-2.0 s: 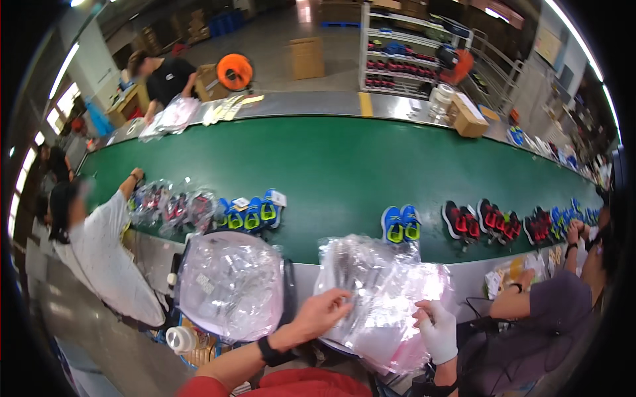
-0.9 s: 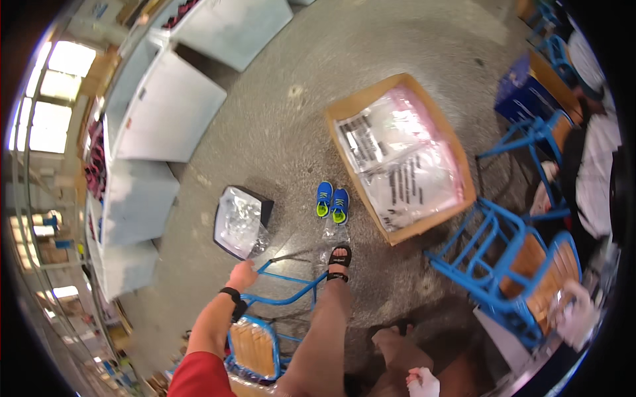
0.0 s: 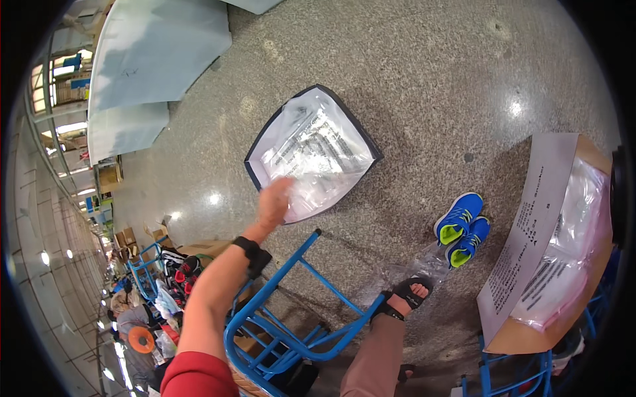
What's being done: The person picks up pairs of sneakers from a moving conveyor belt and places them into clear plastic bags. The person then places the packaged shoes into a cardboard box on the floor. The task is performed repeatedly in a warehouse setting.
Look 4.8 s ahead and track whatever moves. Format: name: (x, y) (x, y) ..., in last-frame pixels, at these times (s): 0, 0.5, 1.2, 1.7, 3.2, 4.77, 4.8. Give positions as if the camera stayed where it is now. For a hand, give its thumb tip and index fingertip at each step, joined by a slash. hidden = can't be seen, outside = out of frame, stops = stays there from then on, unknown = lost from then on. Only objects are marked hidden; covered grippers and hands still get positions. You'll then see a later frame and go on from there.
clear plastic bag: hidden hidden (306, 171) (306, 198) hidden hidden hidden
left hand: (292, 193)/(293, 183) (299, 202)/(312, 176) (283, 179)/(288, 174) (289, 233)/(296, 233) unknown
right hand: outside outside/(422, 395) (436, 385)/(429, 391) outside unknown

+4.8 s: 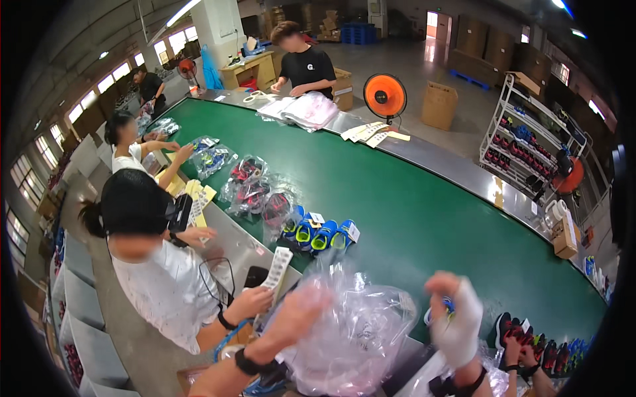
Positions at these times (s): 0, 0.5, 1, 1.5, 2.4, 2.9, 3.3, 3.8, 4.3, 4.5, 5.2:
pair of blue sneakers: (300, 228) (300, 228) (298, 223) (354, 230) (394, 241) (394, 241) (383, 244) (405, 254) (411, 304) (411, 297) (343, 216)
pair of blue sneakers: (333, 236) (333, 236) (333, 236) (389, 248) (422, 260) stops
clear plastic bag: hidden hidden hidden hidden (409, 313) (362, 261) (325, 275) (351, 265) (398, 270) (414, 259) (365, 222)
clear plastic bag: (338, 298) (327, 278) (317, 279) (340, 275) hidden hidden hidden hidden hidden hidden hidden
left hand: (325, 313)/(331, 300) (311, 251)/(314, 237) (292, 246)/(300, 231) (345, 254)/(355, 250) (423, 351)/(436, 342) (327, 225)/(325, 221) (281, 253)/(276, 252) (330, 236)/(327, 237) (419, 275)/(423, 270) (427, 287)/(438, 278) (360, 249)/(354, 236)
right hand: (437, 300)/(440, 276) (444, 283)/(446, 272) (406, 297)/(404, 293) (413, 304)/(411, 301) (409, 299)/(409, 293) (418, 259)/(415, 248) (365, 271)/(372, 256) (415, 253)/(412, 248) (410, 332)/(411, 313) (383, 328)/(379, 323) (333, 257)/(333, 248)

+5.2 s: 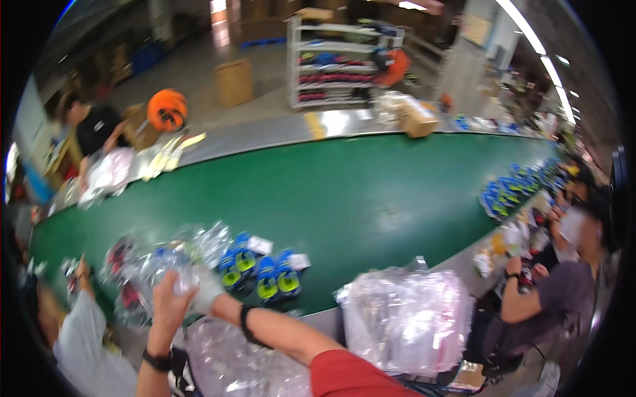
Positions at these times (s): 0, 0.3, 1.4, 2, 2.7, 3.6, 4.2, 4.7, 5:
pair of blue sneakers: (171, 263) (166, 288) stops
pair of blue sneakers: (238, 262) (238, 262) (238, 262) (226, 259) (252, 295) (240, 323) (231, 277) (176, 279) (176, 279)
clear plastic bag: (184, 258) (150, 300) stops
clear plastic bag: hidden hidden (256, 310) (168, 318) (217, 297) (255, 319) (237, 285) (182, 283) (182, 283)
clear plastic bag: hidden hidden hidden hidden hidden hidden hidden (181, 309) (219, 314)
left hand: (192, 288)/(179, 281) (165, 295)/(166, 296) (240, 352)/(237, 335) (134, 324)/(136, 334) (196, 276)/(200, 276) (285, 321)/(289, 315) (265, 364)/(274, 351) (187, 303)/(183, 296) (207, 315)/(212, 312)
right hand: (189, 305)/(185, 297) (206, 303)/(207, 294) (239, 314)/(238, 309) (224, 301)/(223, 284) (283, 316)/(269, 291) (296, 361)/(277, 357) (240, 302)/(230, 300) (217, 314)/(219, 309) (235, 325)/(244, 324)

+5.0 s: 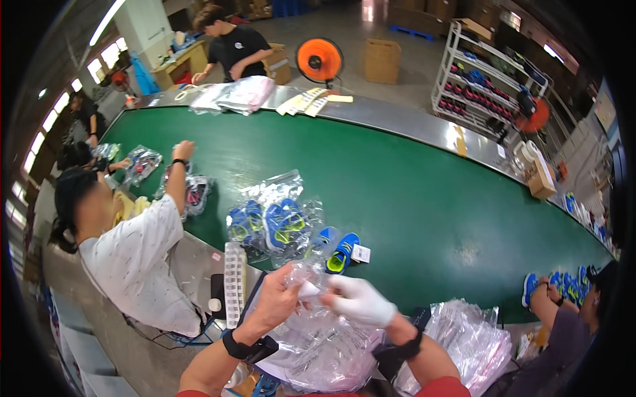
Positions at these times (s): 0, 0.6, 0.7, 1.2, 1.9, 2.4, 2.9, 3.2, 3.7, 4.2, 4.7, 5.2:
clear plastic bag: (310, 278) (269, 186) (285, 184) (275, 186) (317, 200) (389, 298) (378, 297) (396, 291) (355, 290) (347, 304) (341, 283) (321, 292)
clear plastic bag: hidden hidden hidden hidden (420, 261) (496, 297) (467, 298) (458, 280) hidden hidden hidden hidden
left hand: (298, 274)/(304, 274) (253, 161)/(251, 151) (259, 168)/(256, 154) (262, 156)/(261, 156) (275, 209)/(277, 209) (397, 259)/(390, 257) (355, 285)/(361, 287) (391, 291)/(397, 279) (341, 287)/(347, 277) (319, 280)/(323, 285) (336, 282)/(338, 286) (354, 344)/(368, 337)
right hand: (322, 297)/(328, 298) (396, 280)/(396, 281) (402, 290)/(403, 292) (398, 278)/(398, 280) (425, 276)/(417, 275) (517, 296)/(491, 303) (485, 316)/(479, 304) (436, 311)/(453, 281) (411, 303)/(411, 295) (374, 301)/(375, 313) (388, 299)/(385, 292) (327, 266)/(324, 253)

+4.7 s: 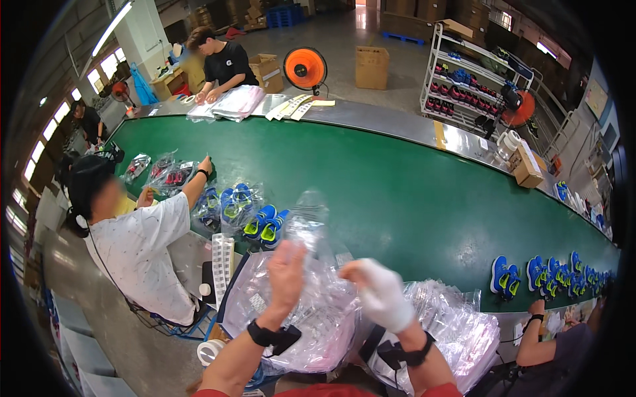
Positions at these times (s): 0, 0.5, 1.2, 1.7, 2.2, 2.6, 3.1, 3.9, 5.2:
pair of blue sneakers: (266, 225) (266, 225) (267, 221) (285, 227) (355, 250) (353, 315) (437, 273) (327, 213) (327, 213)
pair of blue sneakers: (505, 278) (505, 278) (505, 278) (505, 278) (505, 278) (505, 278) (505, 278) (505, 278) (492, 275)
clear plastic bag: (310, 253) (292, 264) (193, 283) (194, 288) (251, 239) (402, 221) (479, 310) (423, 235) (423, 235)
clear plastic bag: hidden hidden hidden hidden hidden hidden hidden (347, 232) (468, 302)
left hand: (307, 253)/(309, 257) (324, 317)/(337, 309) (171, 286)/(174, 290) (179, 291)/(184, 292) (252, 235)/(257, 244) (420, 269)/(417, 268) (446, 354)/(458, 353) (398, 234)/(397, 238) (465, 352)/(478, 339)
right hand: (356, 272)/(353, 265) (307, 248)/(306, 237) (260, 226)/(260, 218) (280, 236)/(282, 231) (415, 258)/(377, 227) (379, 362)/(374, 346) (436, 337)/(437, 321) (404, 264)/(405, 257) (480, 288)/(483, 279)

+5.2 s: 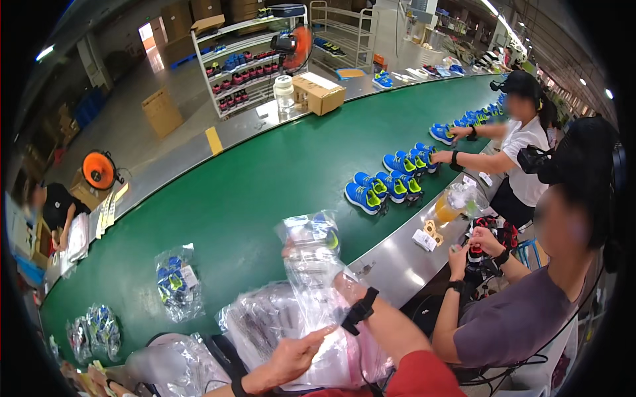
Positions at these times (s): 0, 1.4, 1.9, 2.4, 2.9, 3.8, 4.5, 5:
pair of blue sneakers: hidden (290, 256) (260, 276) (261, 258) (232, 249) (232, 249) hidden hidden
clear plastic bag: (318, 273) (257, 261) (264, 265) (270, 258) (236, 251) (236, 251) hidden hidden
left hand: (316, 344)/(322, 323) (229, 238)/(232, 236) (298, 245)/(296, 242) (299, 280)/(296, 272) (223, 322)/(205, 303) outside outside/(436, 390) outside
right hand: (287, 273)/(287, 260) (329, 255)/(319, 243) (278, 320)/(271, 310) (268, 291)/(262, 282) (258, 294)/(257, 294) outside (349, 342)/(349, 339) (314, 384)/(312, 379)

